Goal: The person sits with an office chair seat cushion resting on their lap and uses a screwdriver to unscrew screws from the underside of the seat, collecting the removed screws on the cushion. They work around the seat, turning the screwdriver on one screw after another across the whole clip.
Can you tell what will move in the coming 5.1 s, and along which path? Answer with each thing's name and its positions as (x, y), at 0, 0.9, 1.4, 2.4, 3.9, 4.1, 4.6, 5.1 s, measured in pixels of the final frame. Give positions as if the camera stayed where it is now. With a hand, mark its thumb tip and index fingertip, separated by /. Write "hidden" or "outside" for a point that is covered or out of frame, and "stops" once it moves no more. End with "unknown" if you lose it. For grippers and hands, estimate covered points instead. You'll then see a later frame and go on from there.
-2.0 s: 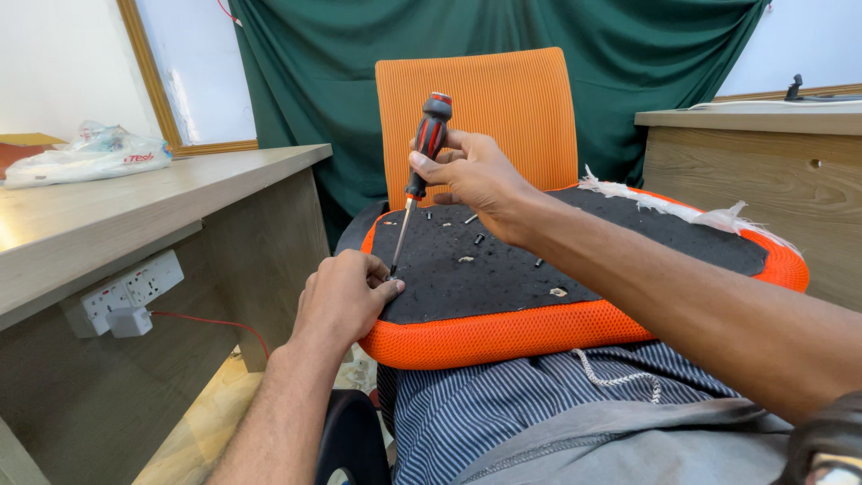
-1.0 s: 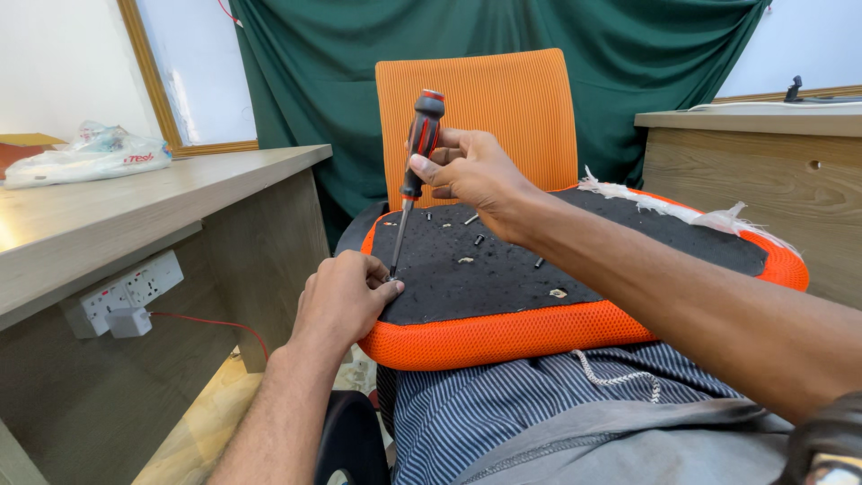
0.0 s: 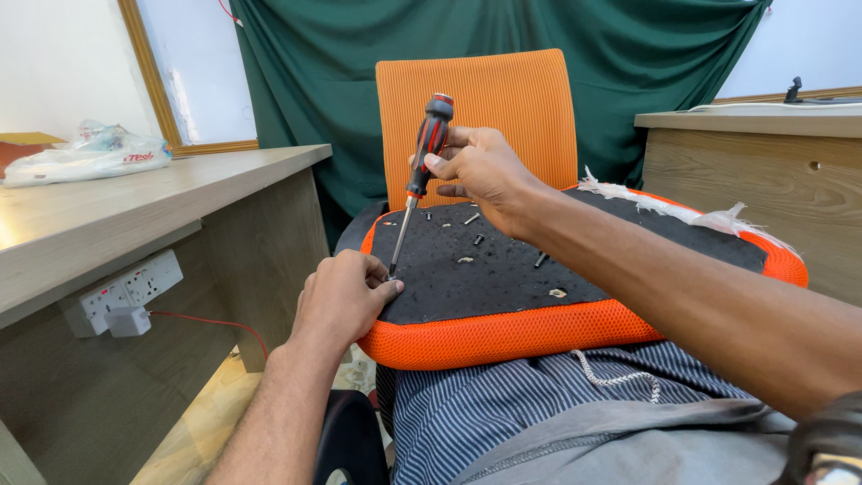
red and black screwdriver: (419, 176) (416, 174) (417, 173) (415, 175) (552, 168) (559, 153) (605, 124) (632, 170)
small black screw: (391, 271) (393, 270) (393, 269) (392, 272) hidden hidden (464, 271) (464, 271)
small black screw: (541, 260) (541, 260) (541, 260) (541, 260) (541, 260) (540, 257) (571, 218) hidden
left hand: (399, 289)/(386, 283) (401, 287)/(389, 281) (401, 286)/(388, 280) (409, 286)/(387, 284) (481, 275)/(472, 257) (487, 268)/(464, 252) (601, 265)/(564, 251) (565, 273)/(548, 268)
right hand: (420, 156)/(415, 153) (420, 156)/(413, 155) (421, 157)/(420, 154) (415, 157)/(409, 150) (544, 135)/(543, 135) (552, 113)/(548, 117) (601, 77)/(600, 88) (609, 137)/(605, 152)

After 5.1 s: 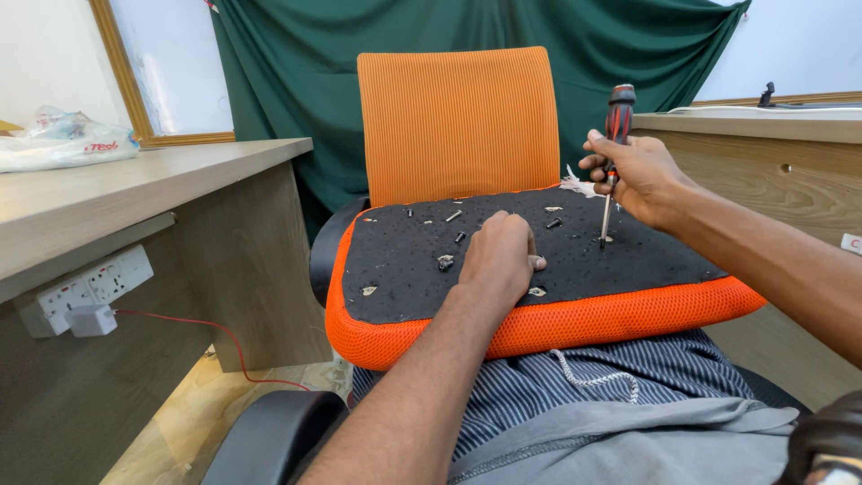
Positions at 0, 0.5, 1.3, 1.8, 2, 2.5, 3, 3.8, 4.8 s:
red and black screwdriver: (613, 164) (640, 160) (627, 190) (627, 197) (625, 197) (623, 198) (626, 167) (617, 156) (601, 152)
small black screw: hidden hidden (511, 239) (529, 266) (531, 270) (531, 275) (534, 271) stops
left hand: (544, 267)/(528, 262) (536, 252)/(527, 250) (515, 251)/(497, 225) (535, 270)/(523, 258) (536, 272)/(523, 260) (529, 275)/(528, 261) (534, 280)/(531, 266) (540, 283)/(528, 279) (541, 284)/(529, 279)
right hand: (591, 131)/(587, 146) (615, 155)/(621, 167) (614, 207)/(607, 203) (603, 212)/(604, 216) (603, 211)/(601, 216) (603, 210)/(600, 216) (603, 189)/(602, 191) (582, 186)/(587, 184) (570, 199)/(576, 183)

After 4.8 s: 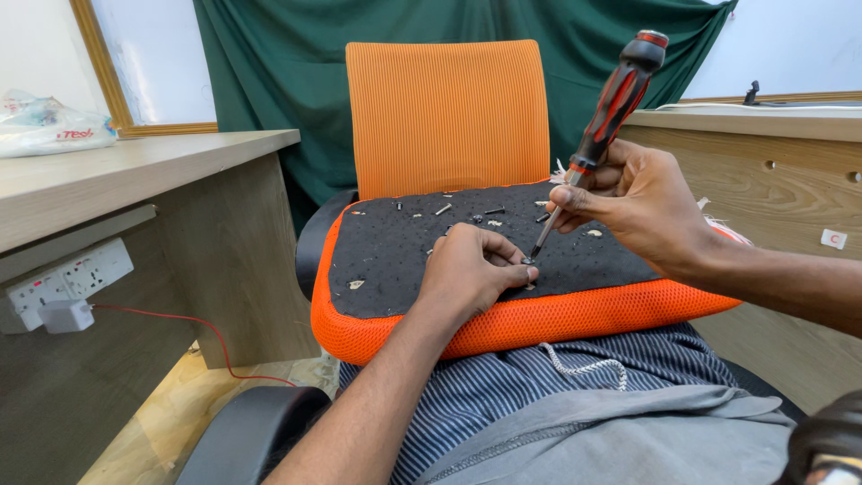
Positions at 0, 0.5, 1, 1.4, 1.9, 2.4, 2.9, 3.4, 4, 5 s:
red and black screwdriver: (593, 145) (581, 143) (571, 142) (562, 141) (563, 147) (553, 149) (560, 150) (553, 148) (556, 149) (559, 153)
right hand: (561, 192)/(567, 176) (553, 193)/(561, 177) (544, 191)/(552, 176) (535, 195)/(545, 178) (536, 194)/(528, 177) (536, 189)/(529, 198) (536, 202)/(534, 207) (535, 207)/(532, 209) (537, 210)/(529, 206) (538, 199)/(540, 205)

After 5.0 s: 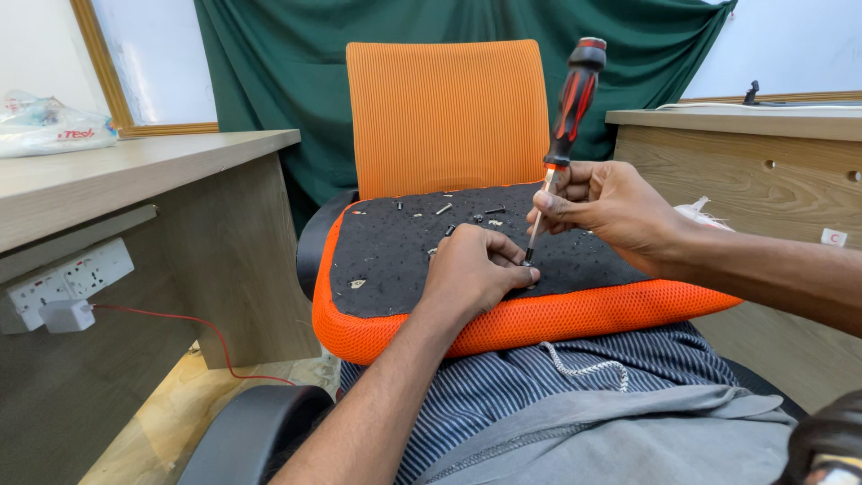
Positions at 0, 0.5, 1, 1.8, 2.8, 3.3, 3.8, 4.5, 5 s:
red and black screwdriver: (559, 152) (550, 151) (559, 149) (556, 154) (575, 159) (580, 159) (575, 159) (572, 157) (569, 154)
right hand: (538, 198)/(540, 205) (540, 206)/(536, 199) (539, 199)/(534, 195) (556, 144)/(545, 146) (576, 128)/(579, 141) (586, 139)/(572, 153) (592, 145)/(572, 148) (576, 130)/(571, 141) (576, 130)/(559, 130)

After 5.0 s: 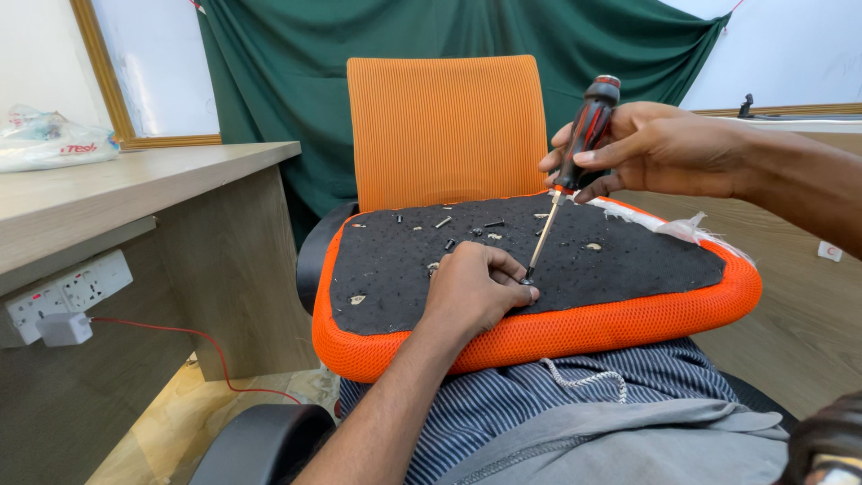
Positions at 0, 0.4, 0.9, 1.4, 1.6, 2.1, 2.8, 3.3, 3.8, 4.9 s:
right hand: (575, 149)/(558, 149) (576, 142)/(553, 144) (574, 149)/(558, 156) (601, 147)/(580, 161) (584, 158)/(581, 165) (579, 151)/(581, 160) (591, 154)/(571, 150) (585, 154)/(579, 155) (580, 152)/(574, 157) (572, 154)/(576, 166)

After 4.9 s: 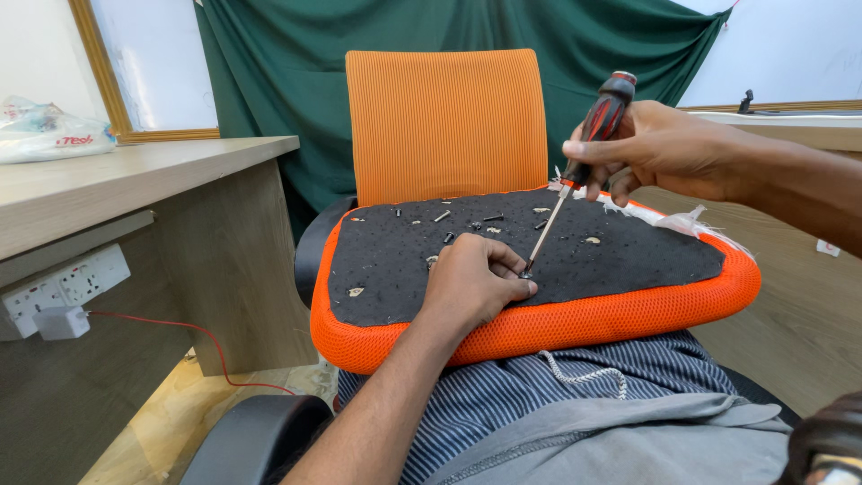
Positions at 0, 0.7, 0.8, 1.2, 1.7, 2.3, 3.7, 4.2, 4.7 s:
right hand: (576, 147)/(579, 160) (574, 145)/(572, 157) (578, 147)/(582, 165) (576, 147)/(583, 168) (575, 133)/(577, 150) (593, 137)/(573, 133) (568, 167)/(582, 174) (577, 157)/(579, 160) (587, 153)/(568, 151)

